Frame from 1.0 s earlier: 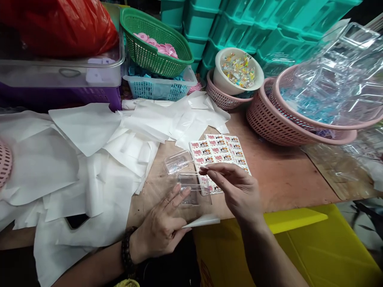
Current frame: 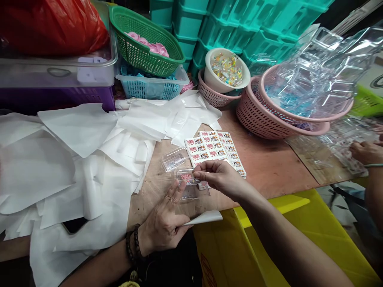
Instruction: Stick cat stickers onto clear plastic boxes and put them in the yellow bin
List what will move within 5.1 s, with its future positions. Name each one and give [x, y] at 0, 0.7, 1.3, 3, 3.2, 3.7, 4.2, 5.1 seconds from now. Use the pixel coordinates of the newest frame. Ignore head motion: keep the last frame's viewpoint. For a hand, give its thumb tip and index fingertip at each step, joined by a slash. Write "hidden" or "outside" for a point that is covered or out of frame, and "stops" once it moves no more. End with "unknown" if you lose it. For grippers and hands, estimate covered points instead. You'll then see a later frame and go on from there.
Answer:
cat sticker sheet: [202, 218] [198, 214] [191, 222] [210, 241] [211, 229] [198, 218] [205, 218] [203, 213]
cat sticker: [190, 177] [186, 175] [187, 169] stops
cat sticker: hidden hidden hidden hidden [203, 179] [188, 175] [195, 183] [192, 182]
left hand: [187, 221]/[189, 222] [186, 216]/[188, 218] [184, 224]/[184, 217] [189, 226]/[183, 238] [193, 228]/[192, 228] [186, 218]/[196, 216] [187, 220]/[193, 223] [188, 218]/[189, 222]
right hand: [191, 172]/[196, 177] [190, 172]/[192, 171] [203, 221]/[204, 226] unknown

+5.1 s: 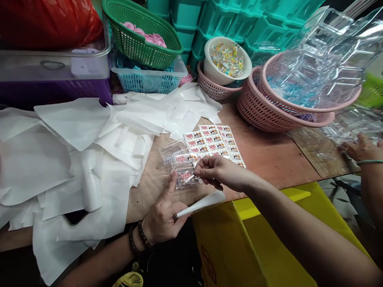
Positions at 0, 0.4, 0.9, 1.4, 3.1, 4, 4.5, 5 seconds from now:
cat sticker sheet: [200, 205] [199, 202] [197, 208] [187, 206] [159, 133] stops
small bunch of clear plastic boxes: [180, 164] [180, 164] [180, 164] [177, 155] hidden hidden hidden hidden
stack of clear plastic boxes: hidden hidden hidden hidden outside [369, 31] outside outside
left hand: [186, 210]/[187, 214] [183, 205]/[190, 209] [184, 212]/[187, 217] [168, 182]/[161, 153] [188, 125]/[159, 98] [237, 129]/[228, 122] [345, 90]/[366, 101] [348, 73]/outside
right hand: [189, 175]/[200, 176] [190, 175]/[197, 177] [207, 175]/[201, 158] [191, 162]/[180, 136] unknown

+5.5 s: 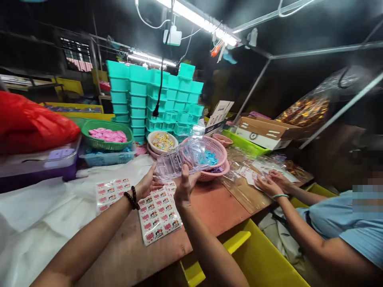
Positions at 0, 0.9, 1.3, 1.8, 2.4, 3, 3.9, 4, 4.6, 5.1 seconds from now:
cat sticker sheet: [113, 194] [113, 194] [107, 189] [98, 181] outside outside outside outside outside outside
stack of clear plastic boxes: [177, 162] [128, 216] stops
left hand: [155, 162]/[163, 173] [123, 186]/[122, 182] unknown
right hand: [185, 165]/[192, 159] [116, 232]/[100, 236] outside/[73, 286] outside/[94, 279] outside/[105, 282] outside [120, 232]/[133, 235] [122, 230]/[133, 235] [125, 229]/[135, 233] [129, 229]/[135, 233]

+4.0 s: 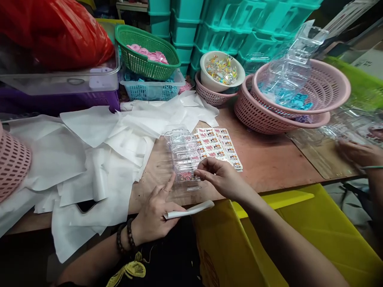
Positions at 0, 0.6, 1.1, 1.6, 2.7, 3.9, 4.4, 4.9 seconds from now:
cat sticker sheet: [189, 210] [189, 210] [190, 210] [190, 207] [177, 220] [178, 194] hidden hidden
stack of clear plastic boxes: [183, 157] [183, 157] [183, 157] [183, 157] [183, 157] [169, 136] [160, 152] [152, 144]
cat sticker: [190, 175] [191, 175] [190, 174] [187, 167] [184, 171] hidden hidden hidden
left hand: [177, 211]/[187, 212] [177, 210]/[188, 211] [178, 211]/[188, 210] [179, 207]/[185, 209] [178, 210]/[172, 208] [167, 178]/[171, 174] unknown
right hand: [192, 169]/[200, 175] [193, 168]/[201, 174] [194, 169]/[201, 174] [195, 165]/[204, 160] [191, 208]/[190, 203] [176, 163]/[183, 132] [145, 180]/[138, 152] [132, 184]/[140, 145]

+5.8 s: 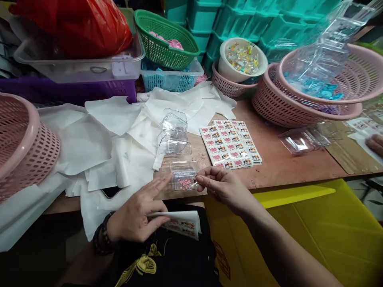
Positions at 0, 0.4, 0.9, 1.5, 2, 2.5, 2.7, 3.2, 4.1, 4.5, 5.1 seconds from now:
cat sticker sheet: [180, 223] [182, 224] [184, 226] [185, 224] [186, 217] [186, 221] [192, 225] [196, 216] [188, 206] [188, 189] [190, 188]
cat sticker: hidden hidden hidden hidden hidden hidden hidden hidden [243, 177] [181, 142] [180, 142]
left hand: [165, 218]/[168, 221] [169, 221]/[169, 223] [172, 222]/[175, 226] [174, 221]/[175, 225] [174, 214]/[173, 221] [178, 211]/[175, 196] [185, 215]/[181, 209] [186, 206]/[181, 193] [175, 197]/[173, 198] [172, 177]/[173, 180] [173, 177]/[175, 179]
right hand: [194, 175]/[198, 180] [192, 173]/[196, 179] [191, 174]/[195, 179] [191, 174]/[194, 179] [198, 175]/[210, 167] [199, 210]/[203, 210] [201, 214]/[200, 198] [212, 213]/[214, 211] [235, 180]/[230, 178] [187, 141]/[189, 147] [185, 140]/[186, 147]

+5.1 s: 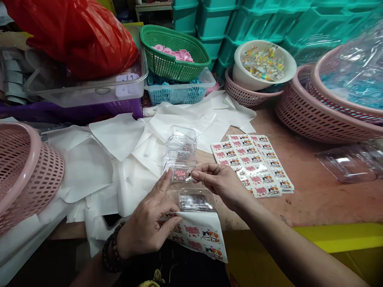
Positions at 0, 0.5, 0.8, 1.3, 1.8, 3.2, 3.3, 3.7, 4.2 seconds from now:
cat sticker sheet: [196, 234] [195, 234] [195, 232] [198, 233] [199, 252] [205, 192] [205, 186] stops
cat sticker: [183, 175] [183, 176] [184, 173] [198, 181] [198, 181] hidden hidden hidden hidden
left hand: [175, 215]/[178, 217] [176, 214]/[175, 219] [176, 214]/[174, 218] [180, 222]/[178, 226] [194, 231]/[189, 228] [192, 186]/[193, 182] [194, 179]/[194, 168] [193, 174]/[195, 155] [192, 175]/[179, 141]
right hand: [190, 171]/[192, 175] [187, 175]/[197, 173] [186, 174]/[187, 172] [212, 199]/[208, 183] [203, 232]/[202, 226] [194, 130]/[203, 133] [190, 132]/[199, 134] [189, 133]/[196, 134] [186, 132]/[196, 132]

